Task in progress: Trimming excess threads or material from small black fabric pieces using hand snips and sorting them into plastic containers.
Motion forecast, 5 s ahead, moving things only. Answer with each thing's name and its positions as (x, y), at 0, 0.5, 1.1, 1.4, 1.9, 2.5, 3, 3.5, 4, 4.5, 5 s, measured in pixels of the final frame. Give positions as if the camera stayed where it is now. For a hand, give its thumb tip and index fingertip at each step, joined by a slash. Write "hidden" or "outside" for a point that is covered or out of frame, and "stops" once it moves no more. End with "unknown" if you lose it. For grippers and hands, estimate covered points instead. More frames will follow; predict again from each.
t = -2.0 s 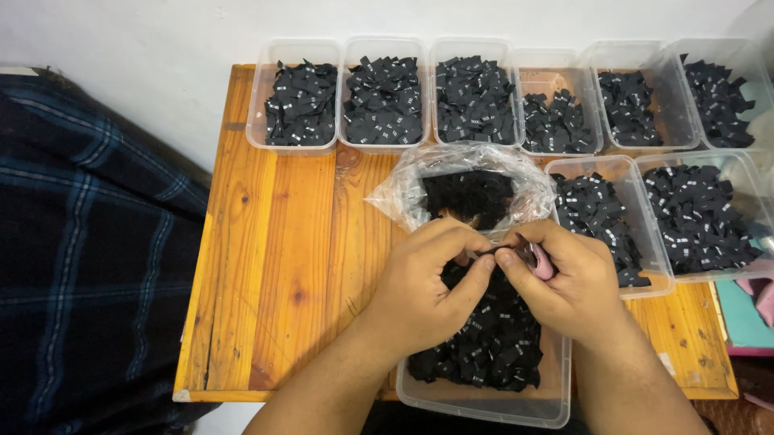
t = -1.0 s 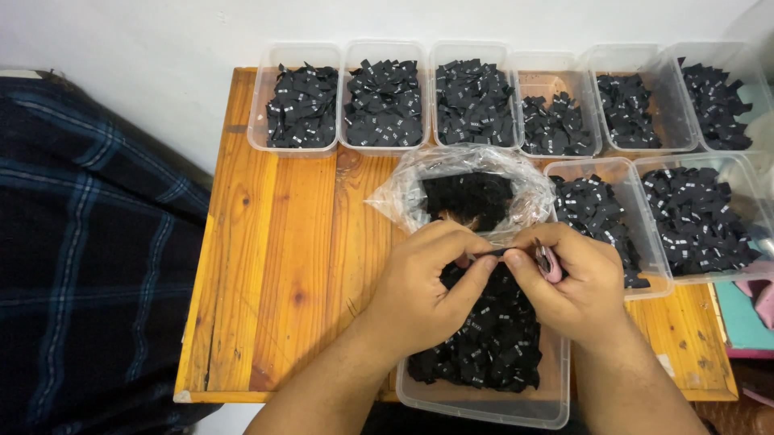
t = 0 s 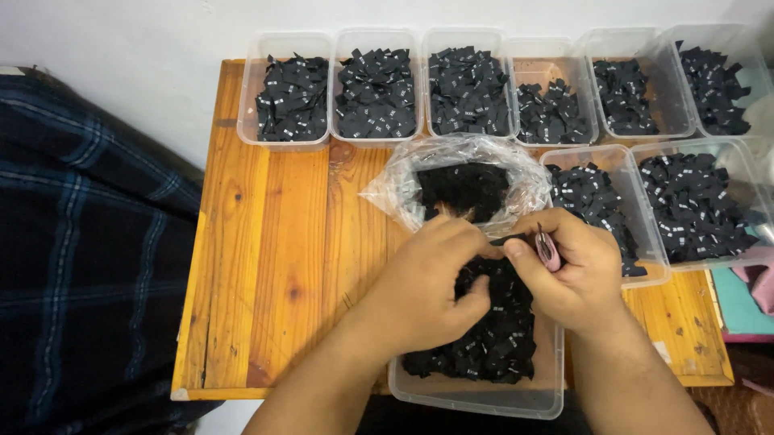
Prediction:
pink thread snips: (547, 249) (542, 238) (541, 239) (541, 240) (560, 231) (541, 245) (546, 239) (538, 244) (541, 242) (534, 240) (508, 242)
small black fabric label: (505, 240) (503, 231) (496, 237) (494, 235) (494, 236) (490, 247) (493, 235) (486, 244) (492, 244) (479, 229) (458, 224)
left hand: (481, 280)/(494, 264) (491, 258)/(484, 239) (476, 242)/(479, 241) (478, 244)/(479, 247) (477, 247)/(479, 251) (480, 252)/(481, 251) (479, 245)/(478, 225) (480, 244)/(478, 242) (490, 248)/(488, 235) (474, 233)/(477, 223) (452, 223)/(463, 222)
right hand: (514, 240)/(515, 238) (510, 234)/(507, 231) (508, 237)/(508, 239) (507, 238)/(509, 237) (522, 230)/(516, 211) (500, 244)/(498, 235) (502, 237)/(506, 240) (496, 245)/(499, 236) (497, 241)/(500, 238) (495, 239)/(495, 231) (493, 250)/(485, 225)

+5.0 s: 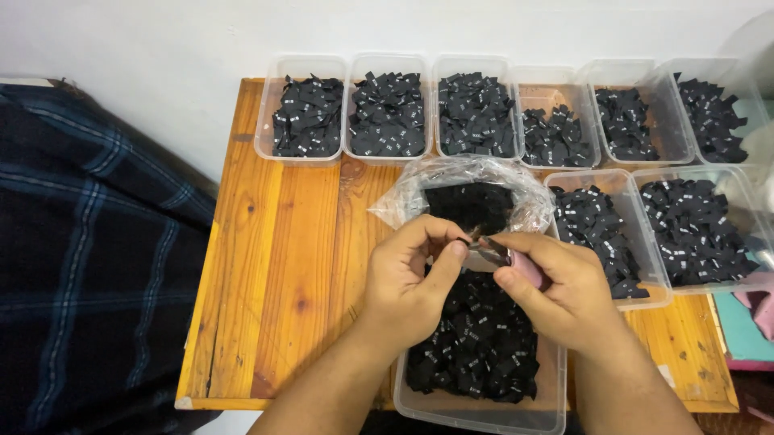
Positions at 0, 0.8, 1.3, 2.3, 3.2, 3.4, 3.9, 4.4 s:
pink thread snips: (514, 260) (518, 263) (518, 263) (520, 262) (534, 256) stops
small black fabric label: (467, 242) (475, 244) (477, 245) (479, 245) (470, 247) (473, 245) (487, 255) (495, 260)
left hand: (461, 240)/(472, 240) (474, 243)/(477, 245) (475, 244)/(476, 246) (477, 244)/(480, 241) (470, 249)/(481, 230) (472, 250)/(479, 223) (484, 257)/(485, 217) (492, 270)/(495, 221)
right hand: (499, 267)/(492, 243) (498, 263)/(495, 250) (500, 264)/(495, 252) (500, 262)/(497, 247) (500, 250)/(499, 239) (500, 253)/(499, 241) (500, 259)/(502, 243) (506, 259)/(504, 254)

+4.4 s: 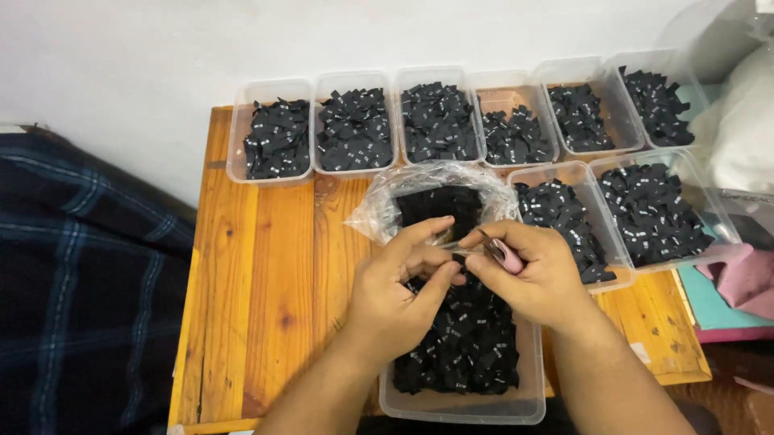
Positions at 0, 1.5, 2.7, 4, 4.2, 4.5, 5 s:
pink thread snips: (502, 253) (587, 206) (541, 237) (533, 238) (538, 240) stops
small black fabric label: (460, 259) (533, 199) hidden hidden hidden hidden hidden
left hand: (455, 268)/(453, 222) (465, 341)/(465, 340) (274, 161)/(261, 141) (408, 292)/(399, 287) (442, 311)/(455, 300) (475, 284)/(489, 279) (476, 279)/(496, 275)
right hand: (472, 256)/(470, 252) (548, 197)/(544, 206) (509, 222)/(509, 200) (507, 223)/(495, 214) (514, 221)/(497, 217) (519, 215)/(503, 211) (516, 220)/(500, 214)

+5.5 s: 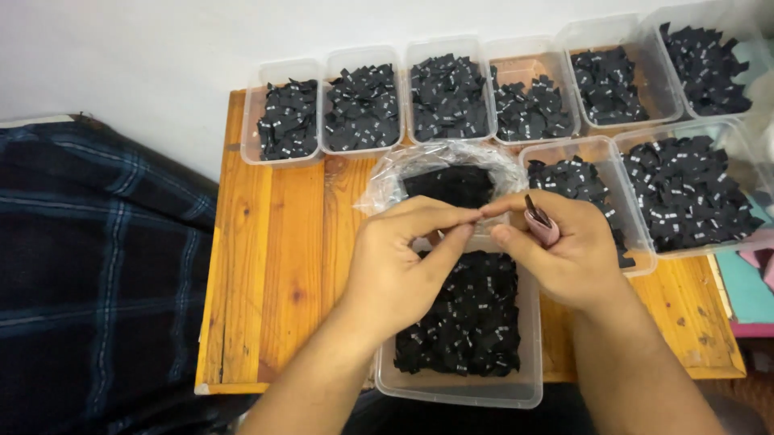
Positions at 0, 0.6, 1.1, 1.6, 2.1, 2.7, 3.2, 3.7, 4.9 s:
pink thread snips: (541, 224) (542, 234) (535, 236) (545, 231) (539, 235) (537, 224) (641, 196) (610, 233) (538, 254)
small black fabric label: (476, 220) (481, 229) (478, 231) (483, 231) (469, 227) (473, 226) (586, 188) hidden hidden
left hand: (468, 228)/(482, 218) (477, 242)/(482, 211) (461, 234)/(470, 221) (458, 231)/(461, 210) (457, 228)/(462, 225) (464, 230)/(468, 226) (389, 215)/(384, 200) (348, 185)/(345, 174) (434, 245)/(440, 238)
right hand: (496, 227)/(488, 214) (494, 232)/(489, 234) (494, 238)/(484, 231) (499, 229)/(493, 230) (498, 235)/(491, 228) (496, 228)/(492, 229) (587, 194)/(588, 201) (576, 235)/(566, 220) (491, 265)/(514, 262)

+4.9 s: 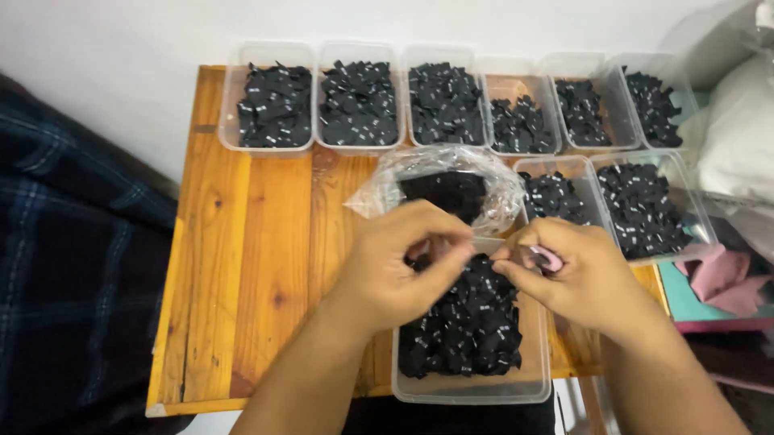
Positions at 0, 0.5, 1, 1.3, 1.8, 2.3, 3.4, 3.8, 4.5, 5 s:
pink thread snips: (544, 259) (530, 231) (542, 225) (543, 228) (545, 224) (545, 227) (497, 227) (481, 238) (479, 241) (489, 232)
small black fabric label: (490, 260) (468, 241) (477, 229) (476, 227) (481, 240) (476, 238) (450, 219) (460, 225) stops
left hand: (466, 246)/(473, 239) (462, 243)/(467, 233) (464, 233)/(466, 226) (462, 234)/(466, 227) (472, 245)/(478, 237) (465, 241)/(471, 226) (447, 226)/(449, 215) (458, 234)/(461, 225) stops
right hand: (497, 268)/(521, 266) (470, 253)/(507, 251) (483, 236)/(517, 237) (490, 235)/(498, 221) (490, 235)/(497, 215) (488, 242)/(499, 218) (505, 235)/(468, 226) (484, 247)/(464, 241) (480, 249)/(466, 248) (493, 239)/(473, 240)

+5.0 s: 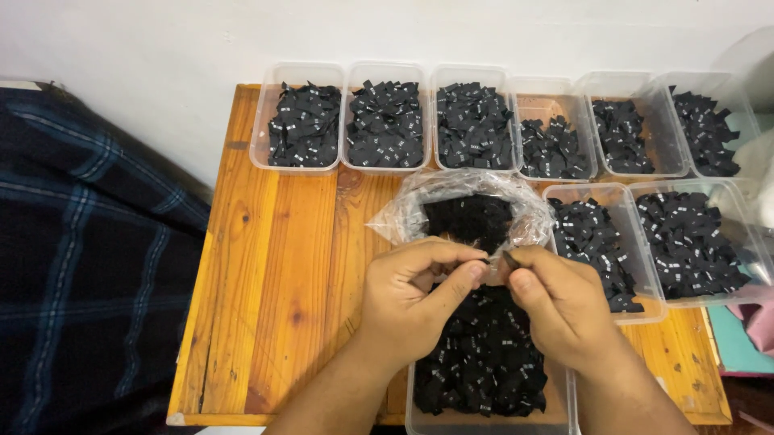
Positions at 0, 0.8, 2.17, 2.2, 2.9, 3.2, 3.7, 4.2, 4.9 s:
pink thread snips: (514, 265) (539, 285) (541, 283) (542, 283) (547, 283) (546, 281) (544, 281) (542, 283) (523, 266)
small black fabric label: (486, 260) (492, 272) (496, 277) (496, 277) (498, 280) (500, 279) (499, 277) (498, 276) (477, 255)
left hand: (481, 267)/(485, 259) (484, 276)/(484, 269) (489, 282)/(498, 273) (489, 282)/(497, 275) (495, 280)/(500, 276) (497, 282)/(501, 275) (496, 281)/(499, 271) (494, 279)/(499, 273) (476, 267)/(479, 269)
right hand: (518, 274)/(497, 271) (495, 288)/(501, 266) (500, 282)/(505, 280) (501, 281)/(505, 280) (505, 280)/(506, 274) (507, 279)/(507, 274) (501, 280)/(504, 276) (506, 279)/(506, 276) (517, 270)/(495, 252)

